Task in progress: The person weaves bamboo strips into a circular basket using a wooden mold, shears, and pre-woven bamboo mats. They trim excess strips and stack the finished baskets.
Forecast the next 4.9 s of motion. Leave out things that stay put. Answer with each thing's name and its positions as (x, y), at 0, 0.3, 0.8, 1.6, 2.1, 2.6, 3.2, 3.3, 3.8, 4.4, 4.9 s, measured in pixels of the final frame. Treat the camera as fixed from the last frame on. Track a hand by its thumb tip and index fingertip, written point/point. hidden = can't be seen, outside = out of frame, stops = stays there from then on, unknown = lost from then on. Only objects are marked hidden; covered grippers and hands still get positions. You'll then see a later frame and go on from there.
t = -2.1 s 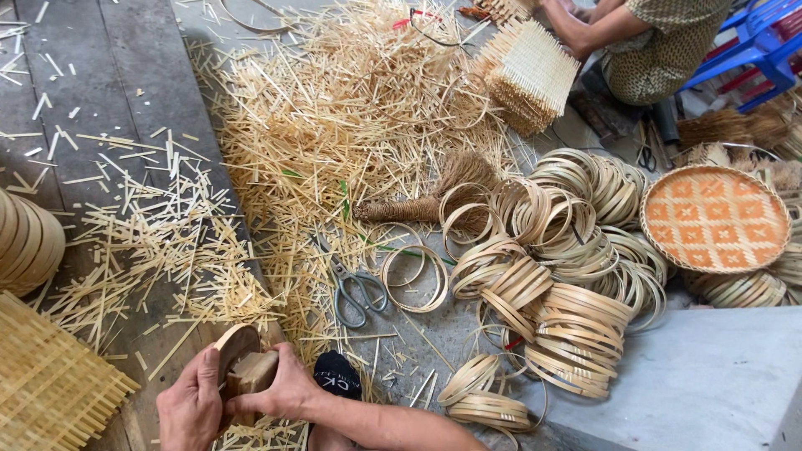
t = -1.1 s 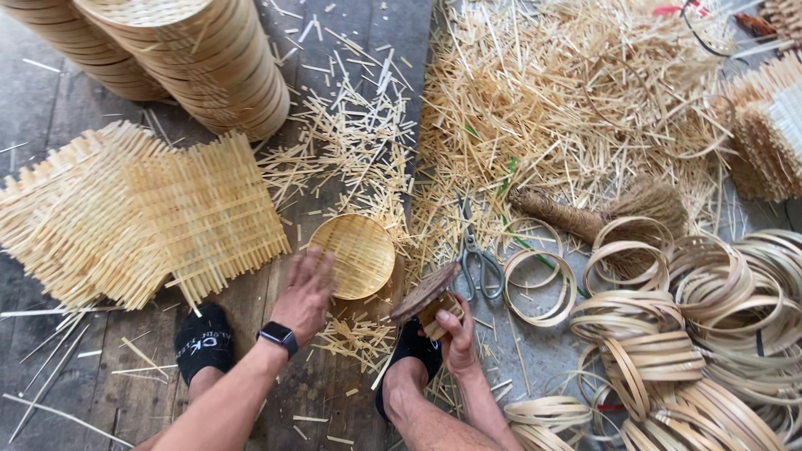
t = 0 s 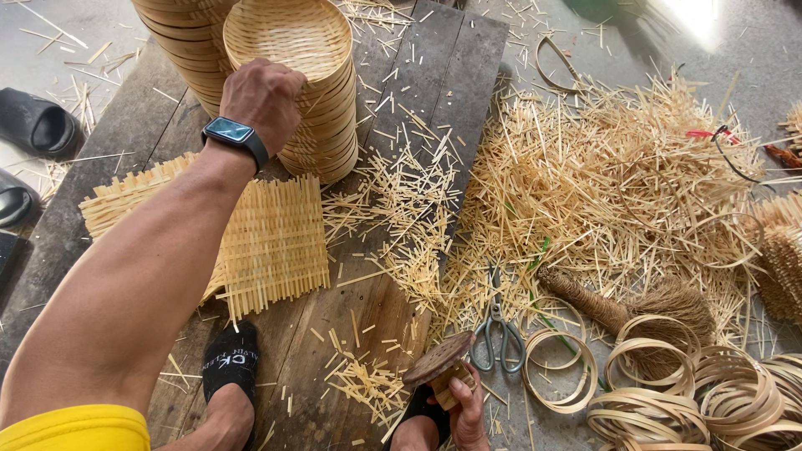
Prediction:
round woven bamboo basket: (288, 38) (284, 30) (284, 26) hidden hidden (292, 75) hidden hidden hidden hidden hidden
round dark wooden mold with handle: (441, 363) (441, 361) (439, 355) (461, 353) (488, 351) (420, 337) (366, 332) (366, 332) hidden hidden hidden
woven bamboo mat: (272, 244) (272, 244) (272, 244) (272, 244) (294, 252) (391, 253) (401, 319) (406, 313) (396, 317) (386, 322) (403, 319)
left hand: (277, 80)/(286, 99) (280, 80)/(293, 86) (269, 77)/(291, 87) (364, 323)/(363, 306) (302, 298)/(307, 279) (332, 310)/(352, 291) (365, 345)/(329, 303) (344, 319)/(293, 299) (335, 334)/(328, 319) (342, 318)/(335, 306) (349, 318)/(307, 286)
right hand: (456, 380)/(461, 361) (459, 377)/(462, 358) (458, 372)/(457, 351) (435, 338)/(433, 335) (430, 347)/(428, 353) (416, 344)/(415, 350) (426, 334)/(427, 326) (423, 339)/(423, 333) (451, 332)/(468, 327) (424, 327)/(431, 316) (474, 326)/(492, 318)

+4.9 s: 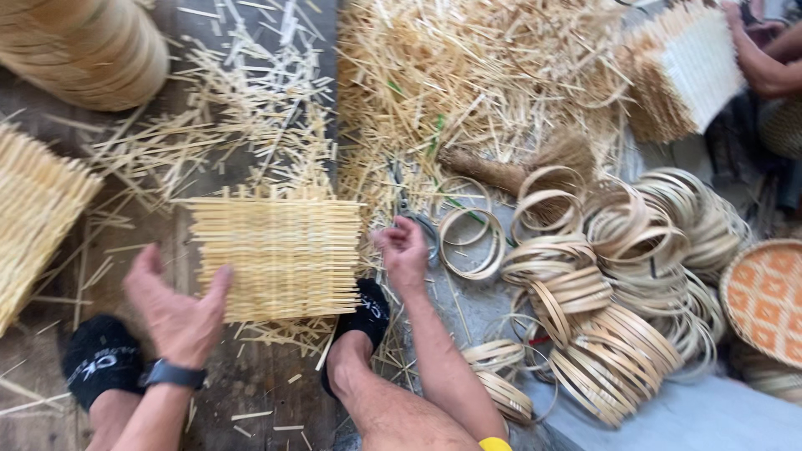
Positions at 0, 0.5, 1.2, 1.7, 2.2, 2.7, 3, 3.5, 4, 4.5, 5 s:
wide bamboo rim ring: (472, 244) (477, 249) (499, 247) (484, 260) (471, 255) (456, 248) (428, 244) (390, 214) (331, 319) (322, 308) (306, 246)
thin bamboo ring: hidden (478, 247) (499, 248) (490, 263) (495, 267) (474, 243) (488, 244) (481, 243) (475, 242) stops
thin bamboo ring: hidden (478, 251) (512, 257) (497, 272) (498, 274) (479, 256) (460, 262) (463, 268) (466, 275) stops
left hand: (225, 271)/(151, 249) (198, 259)/(136, 238) (467, 297)/(432, 240) (483, 309)/(491, 304) (483, 304)/(482, 297) (477, 293)/(474, 284) (445, 266)/(448, 263) (453, 280)/(443, 268) (305, 219)/(311, 299) (266, 235)/(283, 298) (217, 222)/(223, 249)
right hand: (376, 237)/(394, 223) (462, 273)/(466, 270) (569, 280)/(554, 281) (504, 329)/(505, 314) (510, 323)/(512, 319) (476, 304)/(494, 286) (471, 298)/(475, 291) (470, 296)/(472, 276) (319, 320)/(323, 301) (288, 291)/(301, 276) (371, 233)/(350, 255)

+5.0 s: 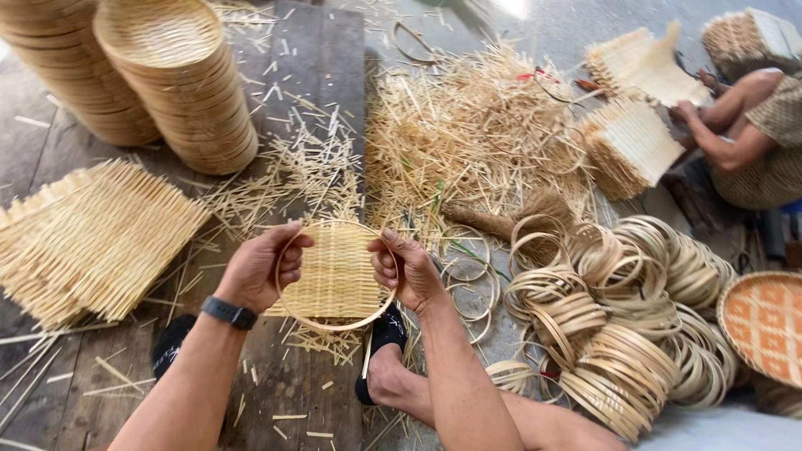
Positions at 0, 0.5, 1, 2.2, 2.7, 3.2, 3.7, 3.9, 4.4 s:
woven bamboo mat: (331, 271) (331, 271) (331, 271) (331, 271) (331, 271) (373, 244) (361, 252) (354, 257) (354, 256)
left hand: (290, 222)/(292, 238) (293, 228)/(294, 249) (295, 269)/(292, 261) (298, 268)/(289, 264) (297, 268)/(286, 267) (338, 243)/(341, 239) (338, 245)/(340, 244) (334, 239)/(330, 248) (335, 240)/(333, 250)
right hand: (387, 232)/(373, 249) (380, 233)/(380, 254) (372, 272)/(373, 267) (372, 269)/(374, 267) (371, 269)/(374, 269) (327, 294)/(325, 267) (347, 243)/(350, 236) (347, 240)/(347, 246) (353, 233)/(359, 252)

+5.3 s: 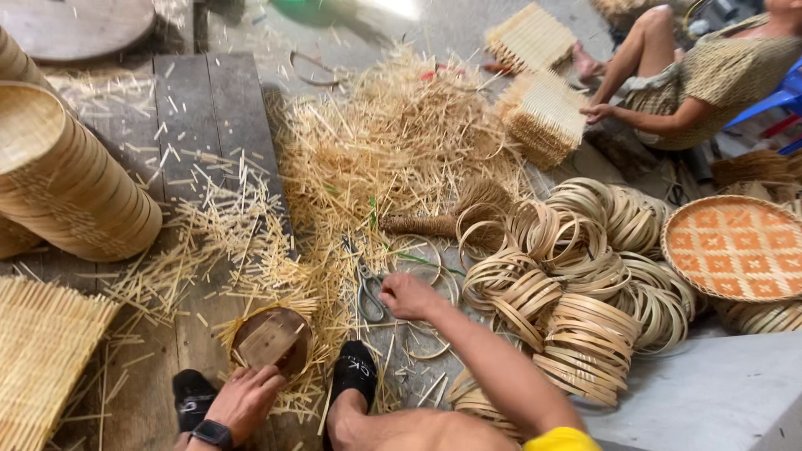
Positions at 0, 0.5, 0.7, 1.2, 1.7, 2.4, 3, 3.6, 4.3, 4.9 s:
metal shears: (367, 283) (374, 288) (376, 288) (371, 320) (337, 321) (324, 311) (327, 312) stops
left hand: (278, 396)/(285, 379) (307, 355)/(271, 319) (300, 356)/(275, 308) (289, 349)/(249, 299) (291, 365)/(269, 308) (296, 370)/(296, 313) (284, 364)/(268, 306) (265, 368)/(288, 310) (285, 373)/(281, 315) (298, 355)/(256, 312)
right hand: (380, 298)/(386, 300) (370, 319)/(385, 300) (387, 319)/(395, 299) (366, 337)/(385, 334) (359, 325)/(361, 316) (345, 321)/(359, 307) (356, 315)/(358, 308) (359, 314)/(366, 305) (357, 314)/(362, 308) (350, 320)/(362, 308)

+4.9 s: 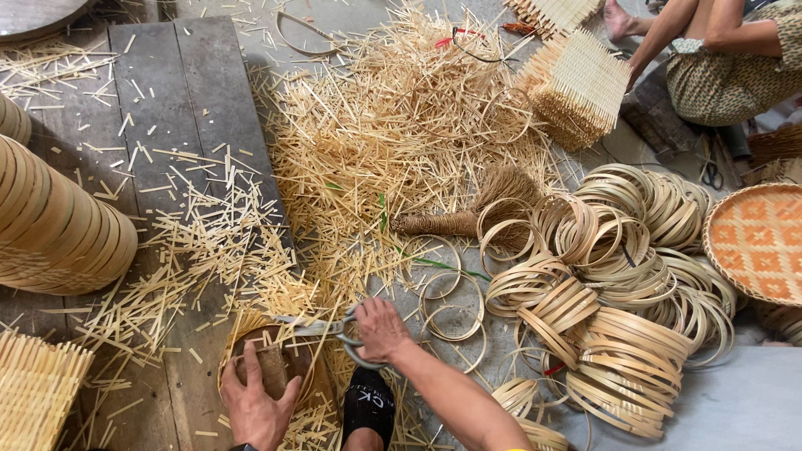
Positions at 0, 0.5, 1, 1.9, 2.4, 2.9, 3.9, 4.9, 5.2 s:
round dark wooden mold with handle: (273, 366) (272, 367) (276, 368) (260, 381) (259, 382) (274, 390) (292, 388) (286, 371) (303, 358)
woven bamboo mat: (271, 361) (272, 364) (276, 365) (257, 382) (256, 383) (273, 390) (292, 388) (287, 372) (284, 358)
wide bamboo rim ring: (272, 366) (272, 367) (276, 368) (257, 382) (256, 383) (273, 390) (292, 388) (287, 372) (284, 358)
metal shears: (335, 328) (325, 330) (328, 331) (346, 332) (341, 348) (374, 308) (387, 305) stops
left hand: (299, 383)/(248, 338) (288, 393)/(258, 331) (281, 406)/(282, 334) (291, 401)/(230, 365) (295, 392)/(231, 364) (260, 348)/(250, 347) (255, 382)/(246, 385) (278, 397)/(277, 382) (276, 377)/(267, 366)
right hand: (354, 336)/(367, 321) (346, 340)/(359, 321) (356, 337)/(360, 326) (352, 353)/(368, 330) (357, 351)/(365, 346) (363, 346)/(376, 317) (330, 374)/(333, 366) (326, 368)/(328, 372) (294, 379)/(319, 339)

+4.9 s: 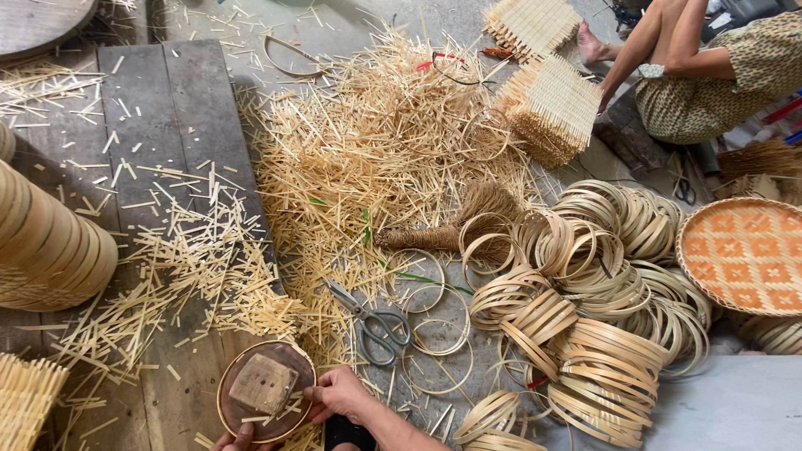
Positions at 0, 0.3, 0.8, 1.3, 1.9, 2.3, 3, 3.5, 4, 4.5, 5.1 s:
round dark wooden mold with handle: (266, 390) (281, 375) (277, 373) (289, 388) (289, 390) (304, 378) (278, 387) stops
woven bamboo mat: (266, 391) (262, 376) (262, 364) (229, 389) (151, 412) (159, 408) (236, 391) (234, 376) (2, 190) outside outside
wide bamboo rim ring: (266, 391) (262, 376) (262, 364) (229, 389) (151, 412) (159, 408) (236, 391) (234, 376) (2, 190) outside outside
left hand: (257, 417)/(256, 402) (253, 395)/(245, 385) (248, 366)/(242, 352) (186, 364)/(191, 367) (95, 382)/(119, 383) (77, 388)/(109, 391) (192, 350)/(186, 365) (264, 422)/(270, 390) (7, 280)/(48, 256) outside outside
right hand: (305, 385)/(308, 390) (271, 397)/(298, 356) (252, 398)/(290, 366) (296, 392)/(303, 358) (306, 396)/(301, 361) (320, 360)/(322, 364) (326, 373)/(326, 387) (325, 394)/(326, 393) (317, 396)/(318, 394) (322, 392)/(324, 390) (316, 392)/(317, 392)

